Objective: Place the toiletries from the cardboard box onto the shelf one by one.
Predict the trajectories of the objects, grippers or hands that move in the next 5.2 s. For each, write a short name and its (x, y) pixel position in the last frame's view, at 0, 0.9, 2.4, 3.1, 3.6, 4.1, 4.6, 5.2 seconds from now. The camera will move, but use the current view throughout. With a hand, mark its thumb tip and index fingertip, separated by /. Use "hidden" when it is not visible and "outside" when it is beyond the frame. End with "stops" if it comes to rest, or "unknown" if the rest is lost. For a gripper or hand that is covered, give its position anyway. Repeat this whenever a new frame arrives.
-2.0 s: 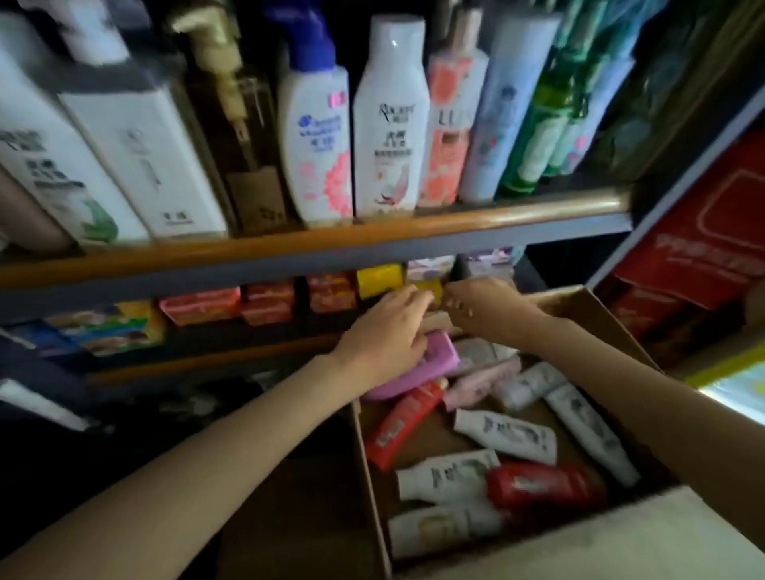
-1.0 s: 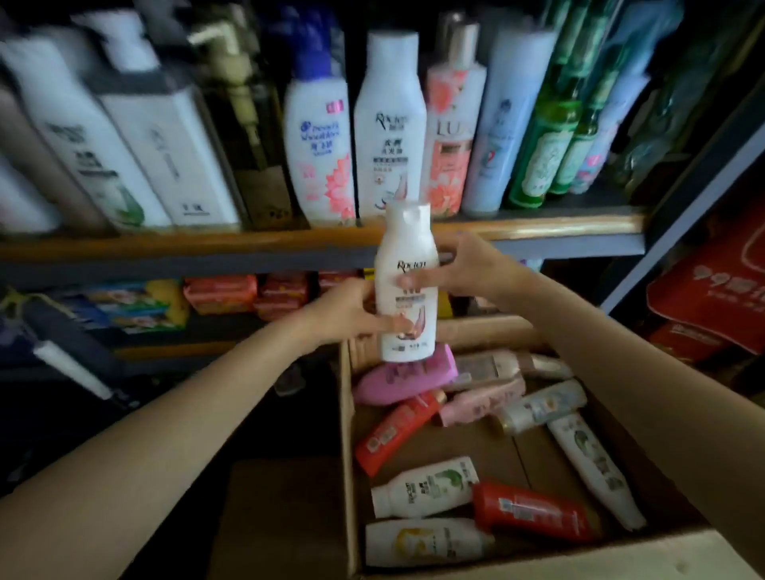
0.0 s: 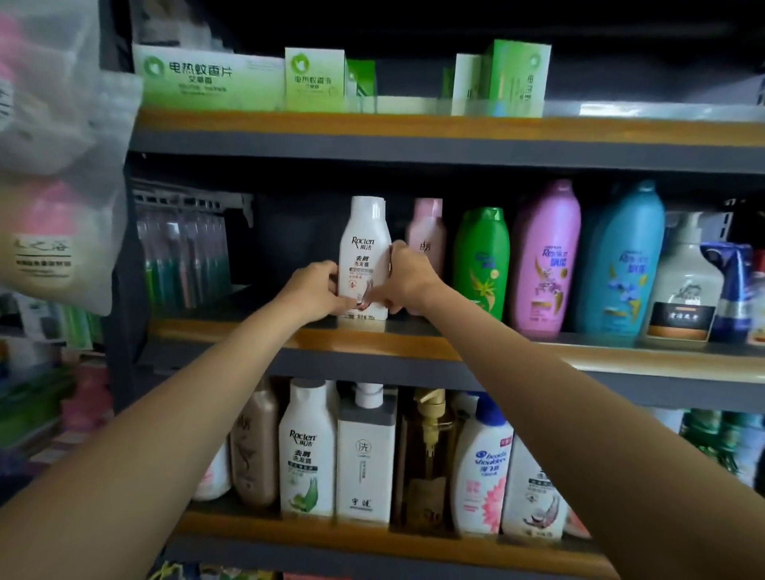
white Raclen shampoo bottle with green aloe picture: hidden hidden outside (485, 353) (372, 259) (367, 266) stops
left hand: (358, 307)/(351, 281) (397, 307)/(408, 287) outside (426, 422)/(438, 389) (346, 282)/(345, 273) (345, 301)/(354, 279) outside outside
right hand: (366, 297)/(382, 265) (436, 300)/(435, 292) outside (441, 439)/(439, 399) (356, 305)/(381, 270) (393, 288)/(408, 257) outside outside

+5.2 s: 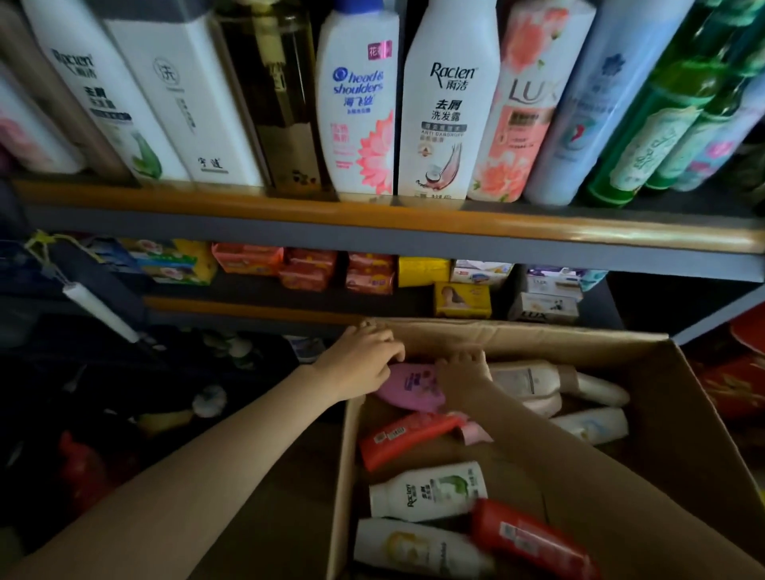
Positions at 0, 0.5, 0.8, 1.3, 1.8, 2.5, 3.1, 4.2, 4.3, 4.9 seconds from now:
large bright pink Rejoice bottle: (415, 386) (444, 395) (342, 220) hidden hidden hidden hidden hidden hidden hidden
beige shampoo bottle with brown cap: (528, 380) (528, 380) (528, 380) (528, 380) (528, 380) (528, 380) (528, 380) (486, 354) (466, 331) hidden
left hand: (393, 359)/(407, 351) (382, 402)/(367, 412) (345, 270)/(389, 259) unknown
right hand: (441, 390)/(441, 357) (462, 432)/(458, 394) (388, 324)/(393, 232) unknown

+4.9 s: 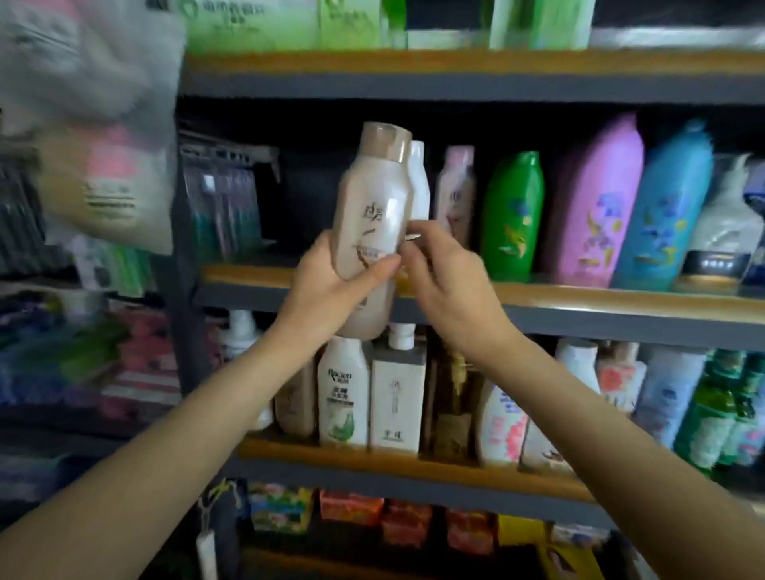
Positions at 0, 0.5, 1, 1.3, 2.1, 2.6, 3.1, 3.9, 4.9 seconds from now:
beige shampoo bottle with brown cap: (372, 230) (415, 161) (459, 191) (462, 197) (492, 209) (492, 209) (492, 209) (492, 209) hidden
pale pink shampoo bottle: outside outside outside outside outside outside outside (546, 373) (463, 202)
left hand: (394, 263)/(374, 239) (439, 198)/(422, 166) (461, 221)/(441, 207) (449, 225)/(426, 230) (495, 241)/(505, 235) (683, 562)/(680, 566) outside (495, 382)/(508, 363) (455, 239)/(443, 230)
right hand: (405, 246)/(403, 223) (433, 178)/(441, 150) (463, 205)/(472, 178) (448, 218)/(475, 197) (536, 234)/(524, 232) outside outside (498, 345)/(488, 323) (454, 224)/(480, 207)

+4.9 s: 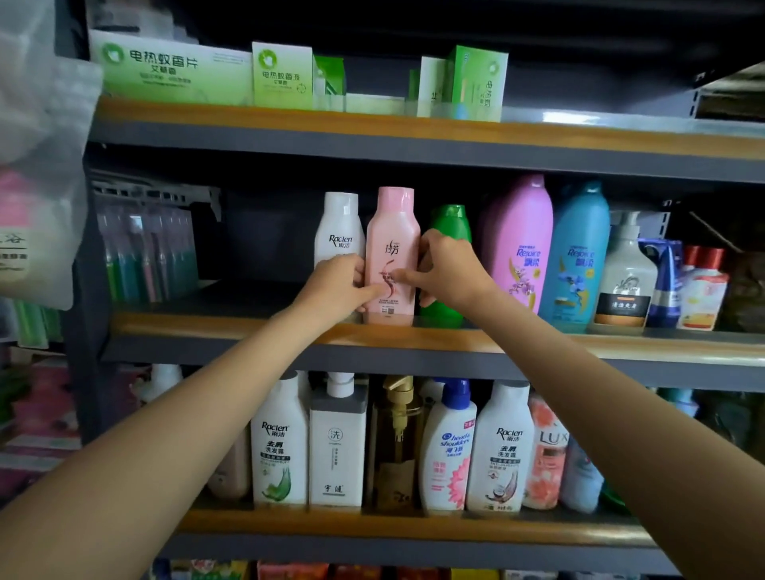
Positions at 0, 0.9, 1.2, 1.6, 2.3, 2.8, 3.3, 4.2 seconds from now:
pale pink shampoo bottle: (392, 256) (393, 253) (396, 250) (393, 309) stops
white shampoo bottle with gold swirl: outside outside outside outside outside outside outside (385, 217)
left hand: (390, 288)/(380, 279) (390, 304)/(364, 302) (376, 270)/(377, 265) (562, 474)/(566, 465) outside outside (508, 507)/(525, 516) (380, 275)/(371, 253)
right hand: (389, 273)/(414, 257) (396, 298)/(410, 284) (414, 273)/(431, 277) (591, 430)/(586, 436) outside outside outside (361, 258)/(397, 226)

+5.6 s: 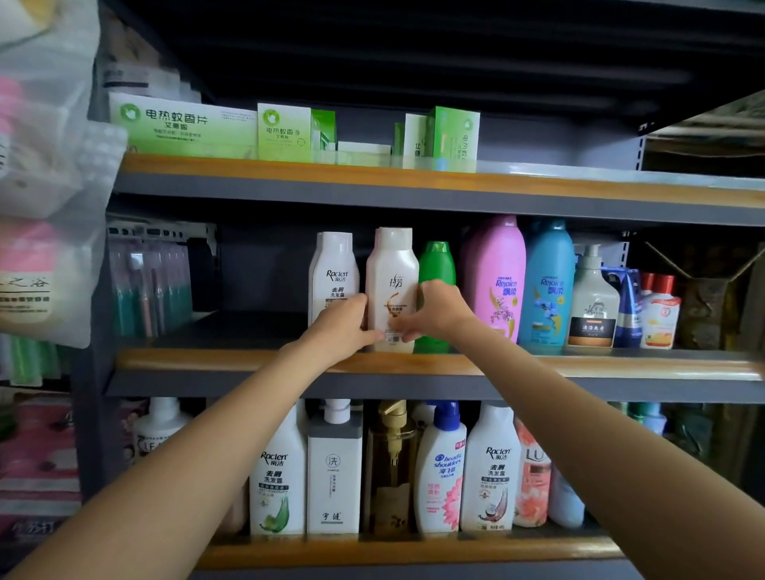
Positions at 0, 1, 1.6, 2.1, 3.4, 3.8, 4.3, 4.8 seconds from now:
white shampoo bottle with gold swirl: (392, 289) (385, 287) hidden hidden (371, 279) stops
white Raclen shampoo bottle with green aloe picture: outside outside outside outside (314, 276) (331, 290) stops
left hand: (387, 335)/(372, 320) (372, 325)/(354, 313) outside outside (312, 303)/(307, 265) (327, 306)/(321, 278) (324, 331)/(315, 310) (318, 326)/(301, 301)
right hand: (392, 322)/(406, 317) (388, 334)/(401, 325) outside outside (299, 309)/(335, 293) (319, 315)/(350, 299) (341, 324)/(354, 294) (335, 321)/(337, 318)

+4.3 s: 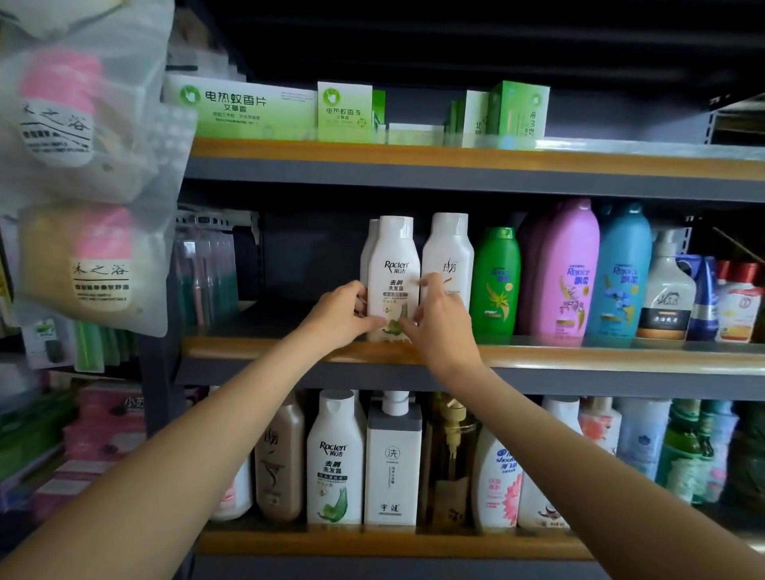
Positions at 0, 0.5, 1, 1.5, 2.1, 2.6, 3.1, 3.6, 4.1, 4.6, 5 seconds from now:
white Pantene bottle with blue label: outside outside outside outside outside (357, 344) (284, 265) (309, 267) (328, 268) (330, 261) hidden
left hand: (386, 320)/(374, 299) (378, 315)/(359, 290) (597, 562)/(602, 541) outside outside (371, 375)/(369, 336) (303, 286)/(311, 253) (321, 290)/(324, 263) (332, 297)/(329, 272) (373, 317)/(380, 290) outside
right hand: (404, 314)/(416, 282) (398, 310)/(399, 307) (619, 540)/(623, 546) outside outside (353, 387)/(365, 337) (284, 297)/(310, 254) (306, 300)/(329, 271) (324, 296)/(333, 287) (383, 312)/(378, 315) outside

